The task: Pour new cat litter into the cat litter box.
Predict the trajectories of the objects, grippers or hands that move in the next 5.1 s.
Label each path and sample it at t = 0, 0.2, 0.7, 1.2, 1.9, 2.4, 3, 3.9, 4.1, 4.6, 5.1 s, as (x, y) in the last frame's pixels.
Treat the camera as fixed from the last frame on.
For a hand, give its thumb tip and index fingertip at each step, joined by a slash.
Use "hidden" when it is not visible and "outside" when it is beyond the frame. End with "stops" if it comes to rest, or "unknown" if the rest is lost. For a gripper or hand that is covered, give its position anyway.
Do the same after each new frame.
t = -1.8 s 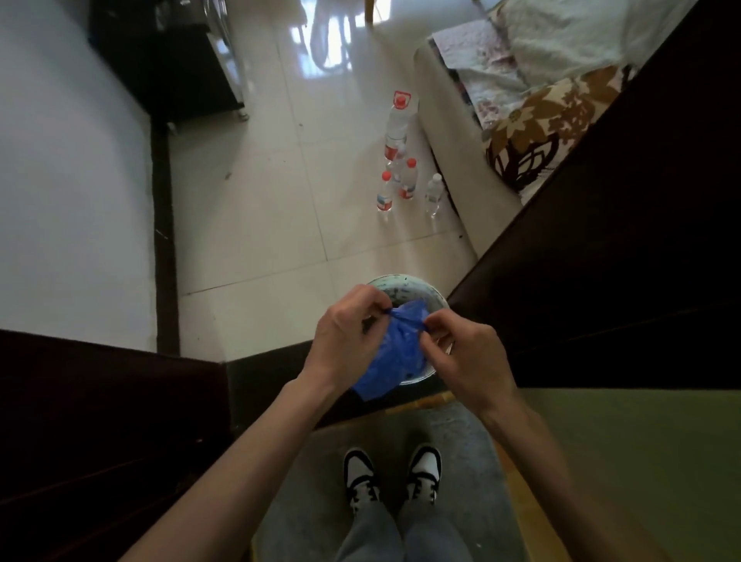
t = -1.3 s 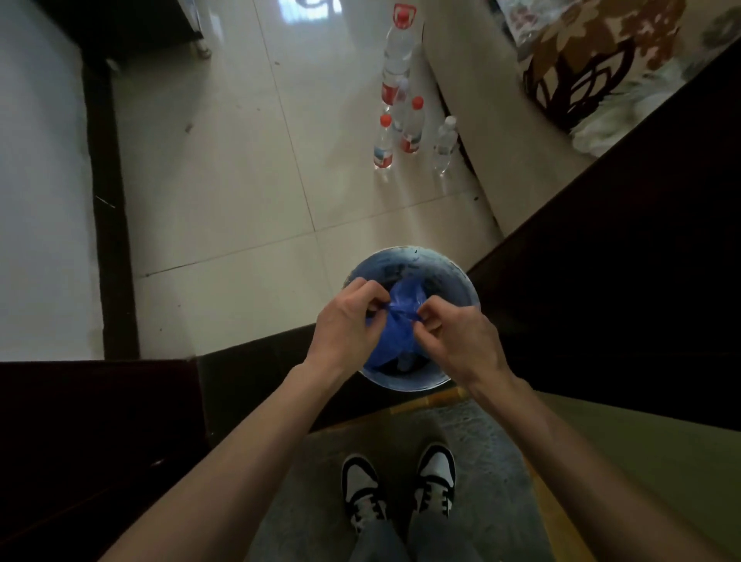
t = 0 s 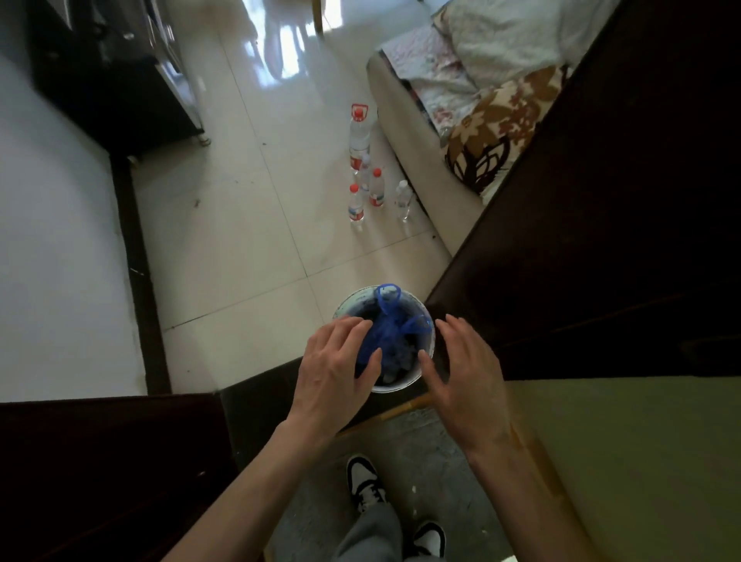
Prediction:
left hand: (377, 350)/(366, 323) (409, 374)/(394, 333) outside/(536, 444) outside unknown
right hand: (424, 354)/(442, 323) (456, 372)/(482, 327) outside/(705, 490) outside unknown

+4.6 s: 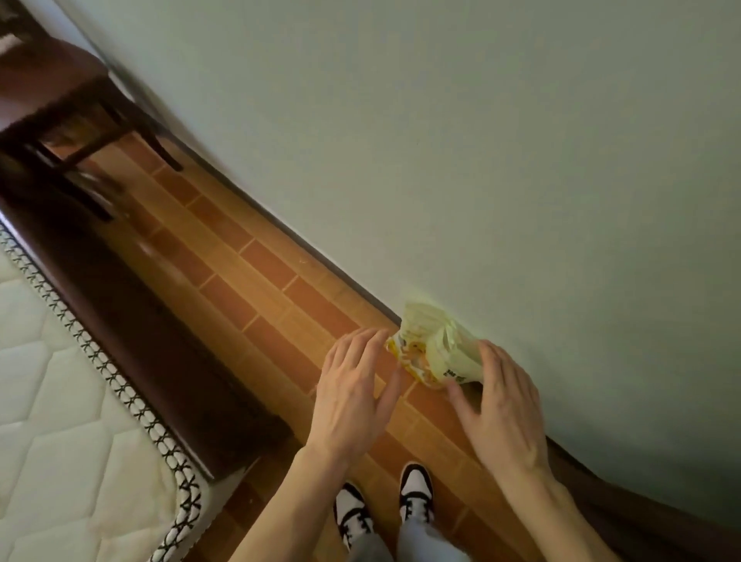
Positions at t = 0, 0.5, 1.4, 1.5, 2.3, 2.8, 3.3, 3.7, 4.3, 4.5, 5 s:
yellow cat litter bag: (433, 346) (433, 346) (426, 355) (423, 359) (380, 418) (219, 558) outside outside outside outside outside
left hand: (400, 363)/(390, 331) (419, 333)/(415, 317) (410, 335)/(416, 321) (403, 337)/(413, 322) (323, 445)/(325, 436) outside unknown
right hand: (447, 378)/(481, 344) (444, 353)/(468, 331) (455, 359)/(449, 368) (451, 361)/(446, 369) (395, 415)/(385, 402) outside outside unknown

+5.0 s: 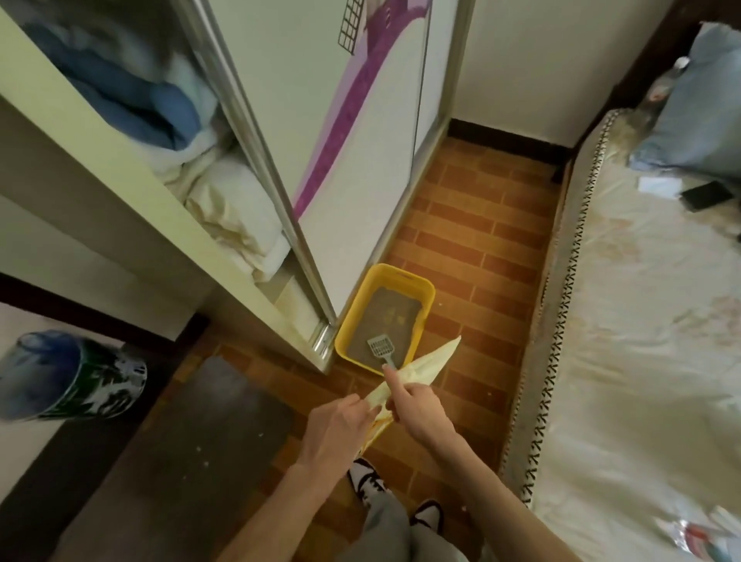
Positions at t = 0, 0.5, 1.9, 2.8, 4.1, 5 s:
yellow cat litter bag: (387, 401) (378, 351) (382, 334) (379, 325) (359, 376) (355, 366)
left hand: (376, 411)/(369, 418) (368, 394)/(356, 397) (374, 391)/(369, 382) (383, 392)/(363, 385) (336, 438)/(314, 428) (337, 419)/(316, 413)
right hand: (386, 366)/(386, 406) (366, 370)/(372, 379) (373, 343)/(381, 361) (369, 339)/(381, 354) (388, 314)/(397, 330) (390, 301)/(390, 312)

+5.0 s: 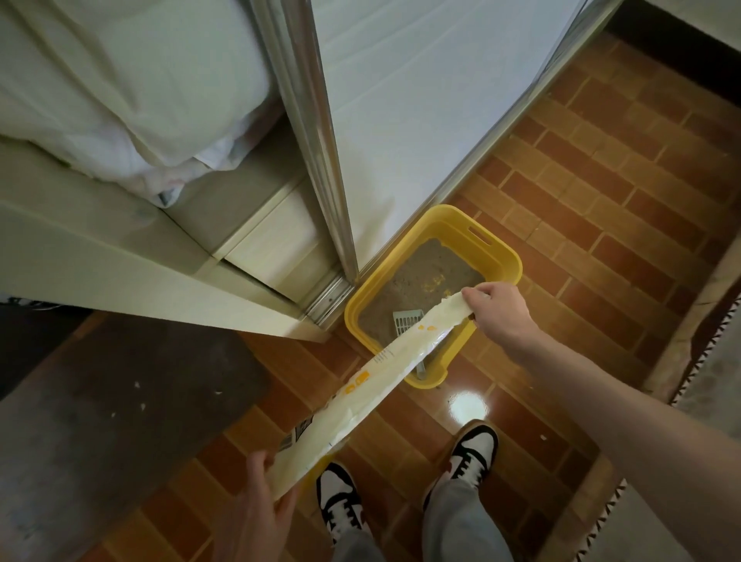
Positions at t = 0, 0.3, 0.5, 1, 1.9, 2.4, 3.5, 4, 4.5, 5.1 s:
yellow cat litter bag: (368, 390) (371, 378) (372, 368) (375, 364) (370, 345) (377, 335) (387, 346) (390, 360) (364, 352) (358, 331)
left hand: (309, 478)/(274, 455) (311, 454)/(278, 432) (317, 444)/(284, 424) (318, 428)/(283, 413) (317, 395)/(286, 377) (325, 385)/(298, 363) (333, 394)/(310, 372) (338, 410)/(317, 384) (308, 436)/(302, 407) (301, 382)/(289, 377)
right hand: (468, 286)/(460, 305) (470, 272)/(463, 290) (471, 269)/(465, 287) (479, 265)/(474, 281) (478, 260)/(476, 276) (487, 260)/(484, 277) (503, 257)/(500, 268) (505, 272)/(504, 284) (481, 248)/(482, 262) (475, 246)/(475, 254)

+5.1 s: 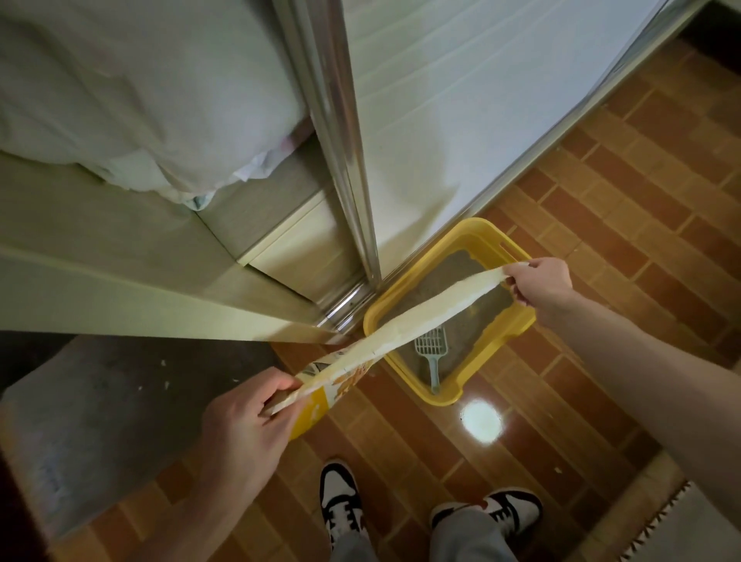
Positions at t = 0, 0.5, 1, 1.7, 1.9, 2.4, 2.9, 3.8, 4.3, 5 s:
yellow cat litter bag: (373, 350) (402, 329) (417, 362) (375, 338) (378, 335) (410, 358) (384, 382) (390, 326) (418, 345) (364, 394)
left hand: (310, 402)/(299, 393) (338, 380)/(327, 378) (352, 415)/(339, 409) (300, 407)/(292, 390) (301, 400)/(295, 387) (342, 409)/(333, 402) (311, 444)/(305, 430) (324, 387)/(317, 378) (361, 396)/(350, 386) (288, 463)/(282, 446)
right hand: (505, 272)/(504, 280) (536, 260)/(539, 267) (551, 287)/(550, 294) (509, 245)/(505, 252) (513, 244)/(509, 250) (559, 273)/(554, 282) (529, 286)/(526, 296) (531, 209)/(525, 218) (569, 254)/(566, 263) (506, 295)/(500, 305)

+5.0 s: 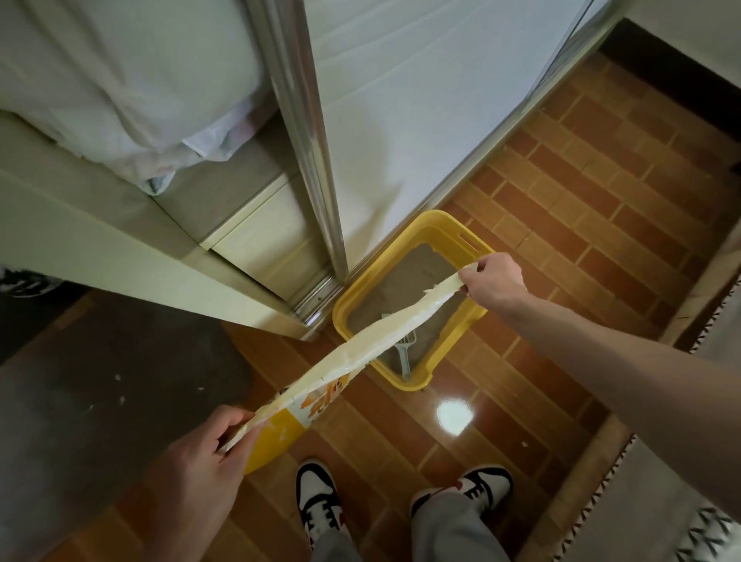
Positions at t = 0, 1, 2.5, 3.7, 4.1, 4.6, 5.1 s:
yellow cat litter bag: (336, 371) (353, 329) (357, 346) (359, 368) (356, 377) (360, 383) (381, 357)
left hand: (262, 445)/(255, 429) (285, 396)/(277, 386) (289, 428)/(278, 413) (282, 459)/(274, 447) (283, 444)/(282, 439) (311, 451)/(295, 421) (355, 421)/(351, 408)
right hand: (465, 270)/(460, 279) (482, 222)/(472, 233) (488, 227)/(480, 237) (481, 280)/(472, 295) (454, 303)/(446, 313) (396, 368)/(390, 378) (350, 396)/(347, 408)

